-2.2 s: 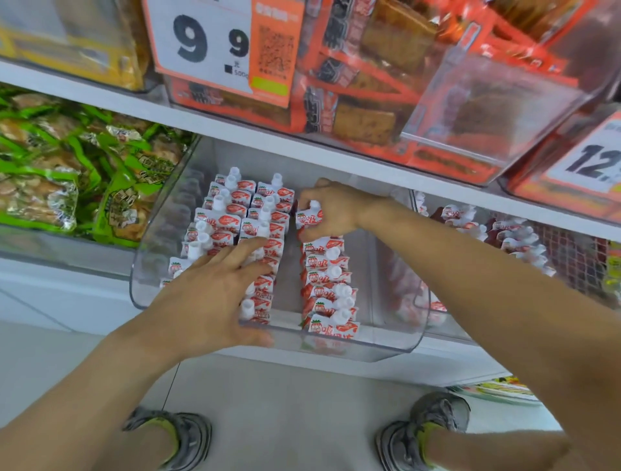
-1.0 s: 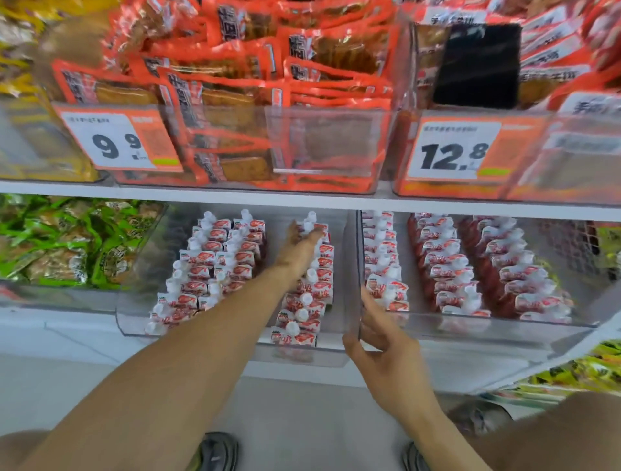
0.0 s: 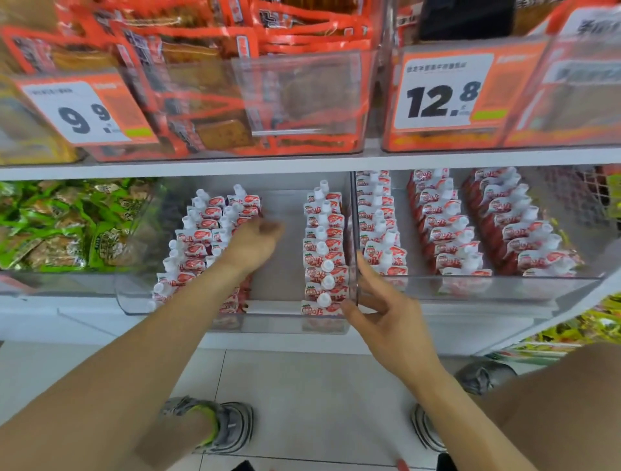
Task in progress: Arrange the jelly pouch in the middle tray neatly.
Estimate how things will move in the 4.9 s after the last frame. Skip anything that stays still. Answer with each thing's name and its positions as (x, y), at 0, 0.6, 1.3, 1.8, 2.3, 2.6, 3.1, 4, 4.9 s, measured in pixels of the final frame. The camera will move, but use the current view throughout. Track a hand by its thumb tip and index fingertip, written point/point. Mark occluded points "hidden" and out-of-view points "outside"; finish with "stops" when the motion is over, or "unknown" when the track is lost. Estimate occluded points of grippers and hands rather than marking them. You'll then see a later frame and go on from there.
row of red-and-white jelly pouches: (229, 233) (229, 233) (229, 233) (229, 233) (229, 233) (229, 252) (235, 252) (263, 247) (269, 248)
left hand: (283, 223)/(282, 236) (315, 188)/(324, 206) (327, 293)/(327, 297) (291, 291)/(285, 270) (199, 320)/(192, 267) (200, 317)/(193, 266) (198, 317)/(193, 269) (200, 318)/(194, 271) (190, 298)/(184, 257)
right hand: (348, 307)/(358, 257) (350, 307)/(354, 258) (346, 307)/(355, 263) (366, 296)/(366, 273) (197, 295)/(197, 265) (198, 302)/(201, 269) (217, 300)/(219, 284) (224, 237)/(227, 215) (237, 208)/(248, 180)

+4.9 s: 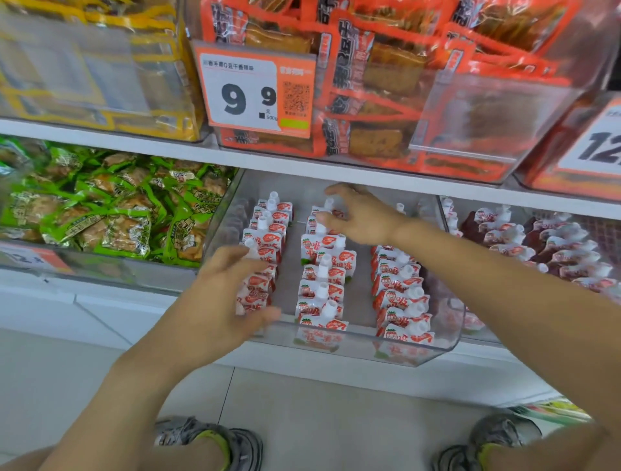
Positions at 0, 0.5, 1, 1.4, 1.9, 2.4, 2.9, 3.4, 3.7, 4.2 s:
row of red-and-white jelly pouches: (325, 265) (322, 269) (323, 278) (325, 278) (324, 270) (328, 267) stops
left hand: (279, 307)/(273, 261) (328, 247)/(327, 257) (310, 213)/(333, 229) (317, 214)/(340, 226) (326, 218)/(335, 223) (330, 271)/(333, 284) (318, 306)/(291, 316) (322, 235)/(332, 242) (329, 237)/(337, 245) (313, 232)/(310, 228)
right hand: (320, 219)/(327, 193) (339, 243)/(334, 253) (340, 219)/(337, 219) (346, 226)/(351, 220) (345, 222)/(347, 216) (327, 283)/(320, 269) (341, 325)/(323, 315) (343, 234)/(341, 236) (344, 235)/(347, 235) (337, 237)/(354, 226)

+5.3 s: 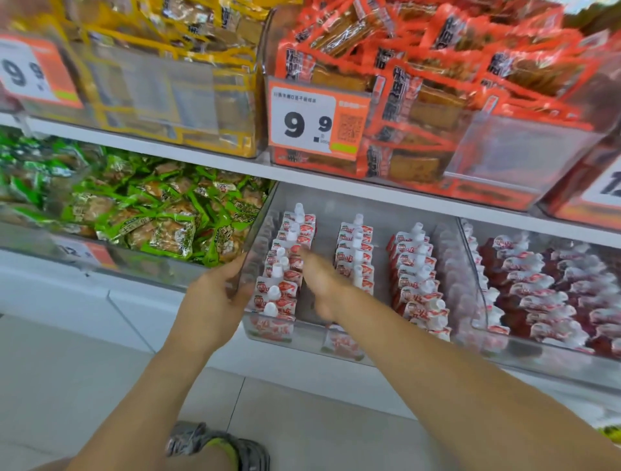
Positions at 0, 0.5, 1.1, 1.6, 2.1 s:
clear plastic tray: (357, 277) (359, 277) (352, 277) (357, 261) (353, 264)
row of red-and-white jelly pouches: (284, 264) (285, 269) (326, 254) stops
left hand: (253, 278)/(259, 249) (255, 279)/(260, 248) (310, 362)/(320, 337) (314, 304)/(330, 293) (321, 314)/(328, 308)
right hand: (293, 245)/(285, 257) (278, 255)/(255, 274) (365, 377)/(364, 348) (386, 308)/(372, 294) (383, 331)/(376, 305)

